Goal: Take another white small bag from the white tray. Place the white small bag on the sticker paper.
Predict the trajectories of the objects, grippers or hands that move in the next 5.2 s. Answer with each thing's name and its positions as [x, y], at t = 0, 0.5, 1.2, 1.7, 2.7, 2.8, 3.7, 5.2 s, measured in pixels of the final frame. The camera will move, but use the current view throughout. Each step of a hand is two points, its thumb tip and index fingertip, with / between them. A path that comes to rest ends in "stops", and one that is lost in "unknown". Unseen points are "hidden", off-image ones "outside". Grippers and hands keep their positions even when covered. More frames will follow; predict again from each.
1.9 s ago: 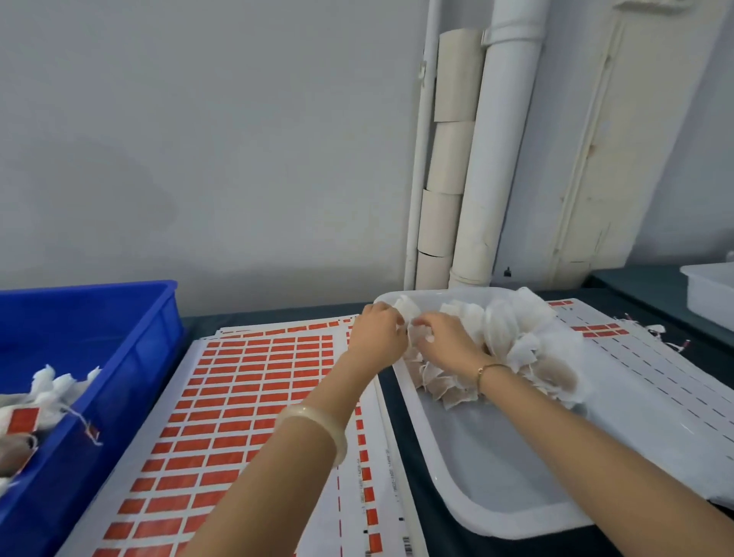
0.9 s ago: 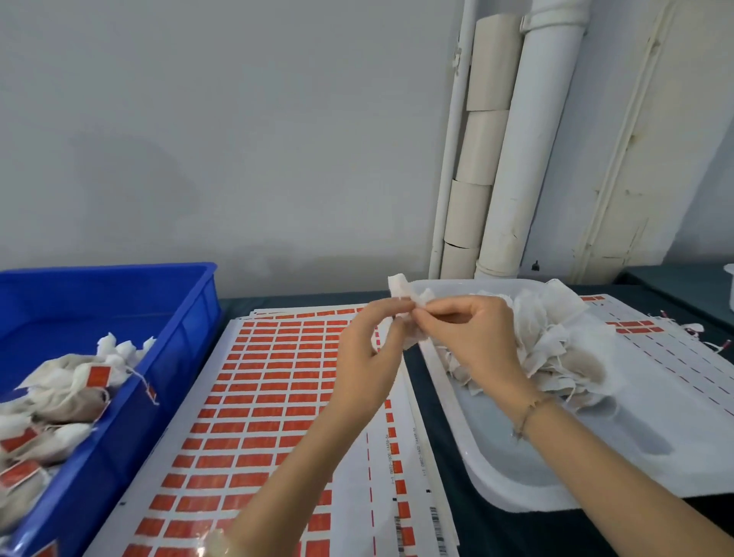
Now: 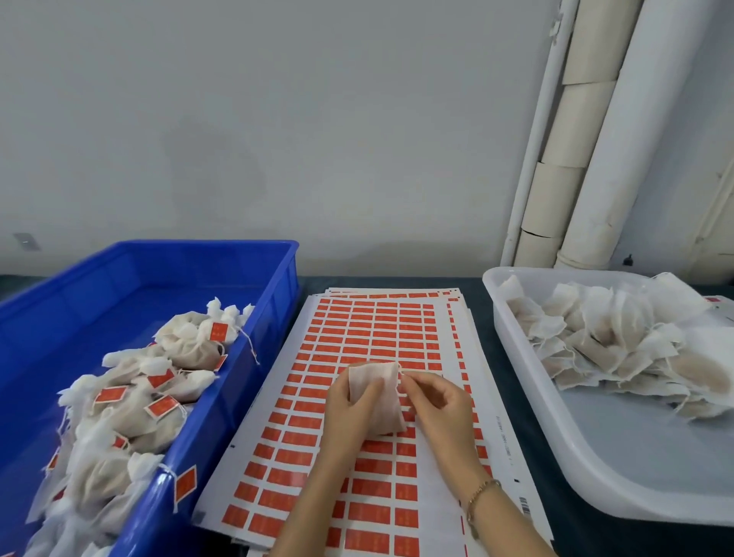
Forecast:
small white drawstring bag: [377, 397] [378, 415] [385, 425] [394, 402] [380, 385] [380, 386] [387, 399] [393, 400]
left hand: [381, 375]/[361, 364] [381, 378]/[374, 377] [397, 387]/[402, 402] [403, 382]/[408, 410] [380, 372]/[386, 361] [377, 371]/[384, 362] [387, 375]/[388, 378] [392, 380]/[398, 379]
right hand: [403, 379]/[402, 373] [398, 386]/[397, 386] [415, 380]/[424, 389] [465, 367]/[469, 371] [404, 380]/[400, 385] [402, 380]/[403, 374] [397, 383]/[405, 379] [398, 395]/[399, 379]

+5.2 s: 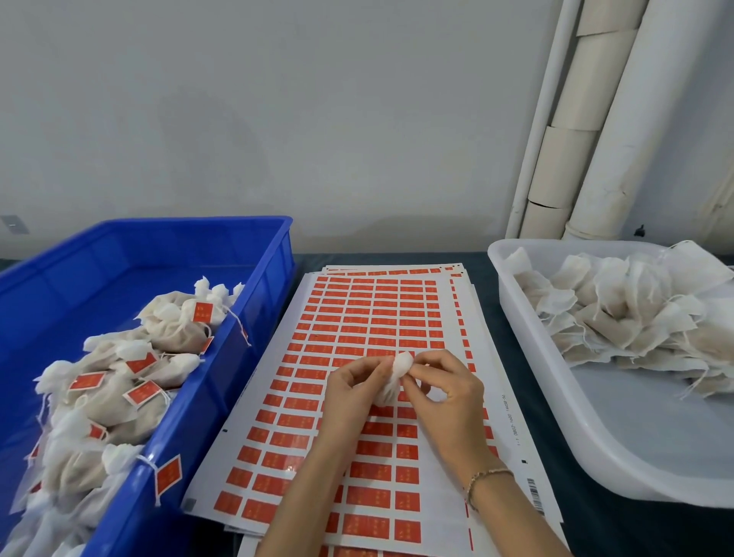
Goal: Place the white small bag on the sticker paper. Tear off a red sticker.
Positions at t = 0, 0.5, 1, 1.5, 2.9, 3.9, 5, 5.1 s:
small white drawstring bag: [392, 380] [393, 382] [384, 419] [391, 407] [385, 401] hidden hidden hidden
left hand: [392, 360]/[398, 358] [393, 358]/[399, 359] [406, 366]/[407, 362] [403, 364]/[403, 358] [389, 354]/[396, 346] [452, 346]/[442, 324] [441, 341]/[436, 326] [439, 340]/[435, 325]
right hand: [398, 375]/[399, 358] [392, 373]/[398, 372] [387, 383]/[391, 374] [407, 368]/[416, 370] [446, 341]/[452, 320] [459, 332]/[449, 339] stops

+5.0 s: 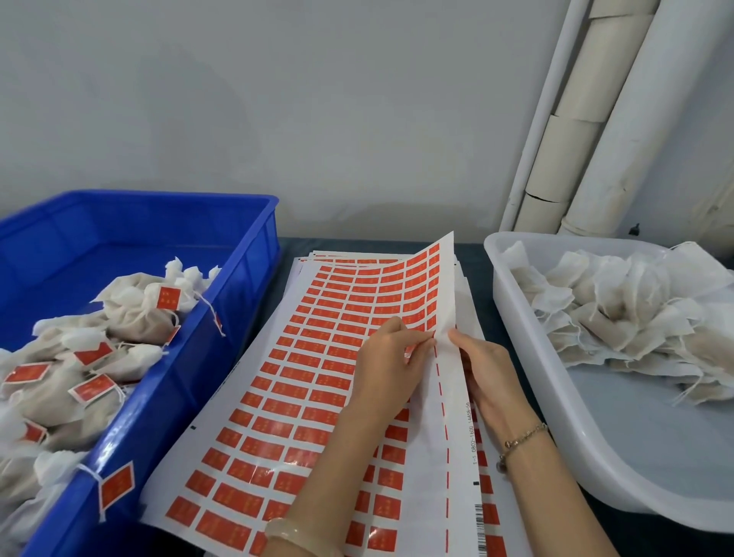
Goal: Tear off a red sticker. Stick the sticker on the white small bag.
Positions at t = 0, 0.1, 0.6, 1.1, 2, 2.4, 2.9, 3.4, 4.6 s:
small white drawstring bag: hidden hidden hidden [365, 339] [378, 368] [377, 351] [389, 356] [378, 351] [373, 351]
red sticker: [427, 336] [426, 336] [411, 329] [389, 326] [411, 357] [442, 336] [428, 339] [419, 345] [413, 344]
left hand: [431, 338]/[427, 321] [430, 336]/[426, 320] [400, 319]/[398, 315] [382, 311]/[379, 307] [392, 326]/[404, 322] [407, 331]/[407, 337] [428, 350]/[428, 351] [418, 339]/[413, 341] [409, 331]/[407, 337]
right hand: [445, 329]/[438, 337] [445, 329]/[438, 337] [447, 329]/[438, 338] [443, 335]/[462, 313] [415, 342]/[405, 353] [443, 323]/[424, 323] [432, 331]/[435, 329] [421, 336]/[423, 332] [412, 339]/[419, 321]

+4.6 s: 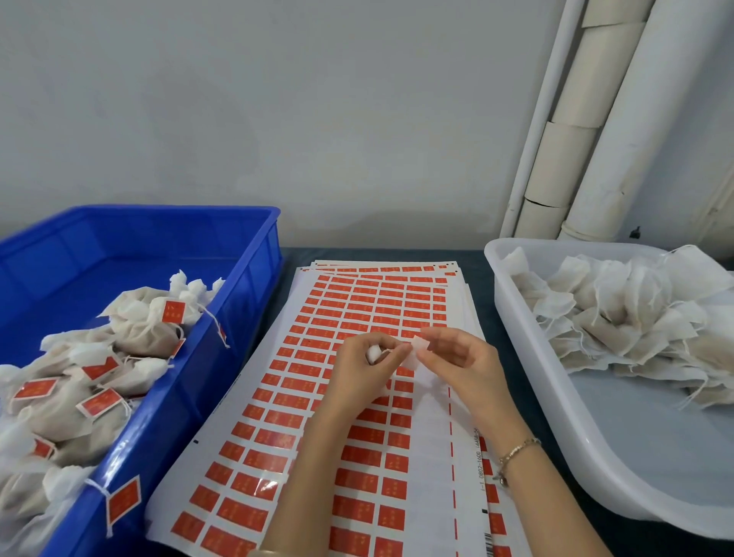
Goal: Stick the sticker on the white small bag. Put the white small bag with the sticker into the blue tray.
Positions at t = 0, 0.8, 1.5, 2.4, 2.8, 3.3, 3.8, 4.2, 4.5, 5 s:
small white drawstring bag: [376, 361] [379, 378] [374, 382] [378, 380] [380, 377] [384, 371] [385, 382] [360, 411] [158, 455] outside
red sticker: [415, 353] [416, 353] [407, 351] [410, 350] [412, 356] [417, 354] [436, 368] hidden hidden hidden
left hand: [411, 340]/[410, 346] [408, 345]/[409, 356] [394, 336]/[395, 352] [410, 341]/[413, 348] [411, 351]/[411, 349] [412, 351]/[412, 344] [398, 359]/[395, 355] [362, 390]/[364, 380] [190, 444]/[188, 409] outside
right hand: [414, 347]/[421, 329] [422, 343]/[424, 336] [410, 355]/[411, 344] [414, 348]/[415, 337] [413, 350]/[414, 345] [420, 347]/[420, 345] [425, 340]/[425, 331] [354, 388]/[353, 375] [159, 406]/[157, 380] outside

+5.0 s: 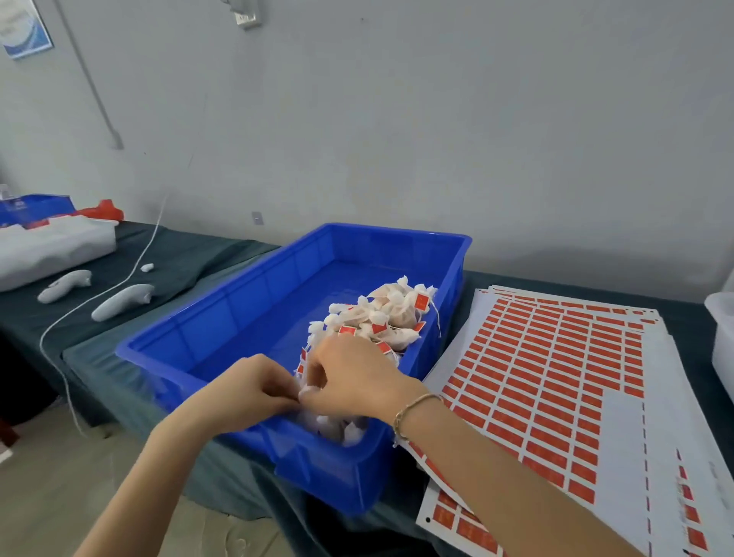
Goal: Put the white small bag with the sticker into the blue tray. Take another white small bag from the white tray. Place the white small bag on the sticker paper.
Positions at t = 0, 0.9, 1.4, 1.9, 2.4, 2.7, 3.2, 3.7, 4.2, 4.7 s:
small white drawstring bag: hidden hidden hidden hidden outside outside outside [625, 374] [584, 394] [570, 396]
left hand: [301, 406]/[311, 417] [525, 333]/[542, 333] outside outside outside outside outside [638, 359]/[620, 357] [618, 374]/[609, 379] [570, 361]/[576, 367]
right hand: [302, 384]/[312, 389] [476, 363]/[467, 346] outside outside outside outside outside [650, 356]/[659, 329] [606, 380]/[609, 369] [594, 386]/[597, 374]

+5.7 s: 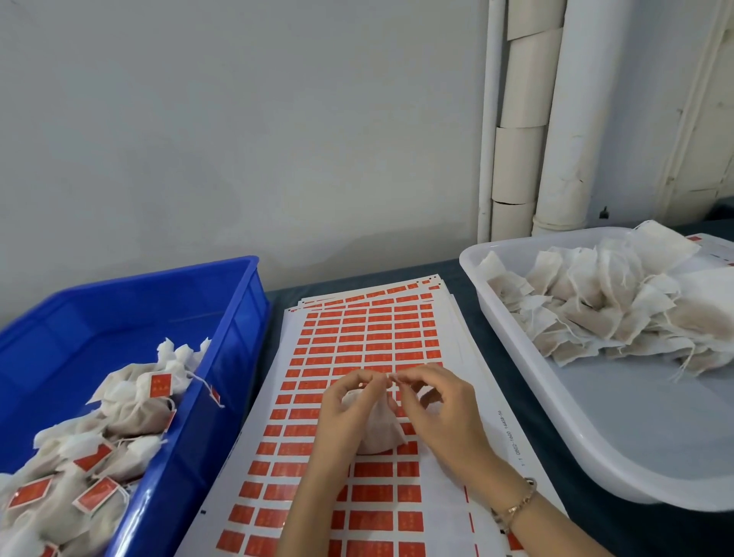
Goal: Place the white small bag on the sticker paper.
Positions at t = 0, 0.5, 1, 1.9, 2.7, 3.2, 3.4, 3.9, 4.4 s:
small white drawstring bag: [378, 424] [378, 425] [382, 430] [385, 428] [388, 425] [398, 431] [403, 429] [365, 382] [371, 384]
left hand: [390, 375]/[392, 380] [390, 381]/[392, 387] [393, 385]/[400, 393] [392, 383]/[400, 393] [387, 381]/[396, 396] [405, 391]/[422, 417] [408, 399]/[429, 407] [358, 363]/[377, 350] [385, 388]/[388, 367]
right hand: [392, 384]/[390, 372] [393, 385]/[390, 376] [392, 391]/[399, 393] [405, 381]/[418, 378] [406, 378]/[421, 374] [435, 357]/[444, 357] [445, 350]/[454, 351] [417, 368]/[428, 370] [390, 395]/[396, 398]

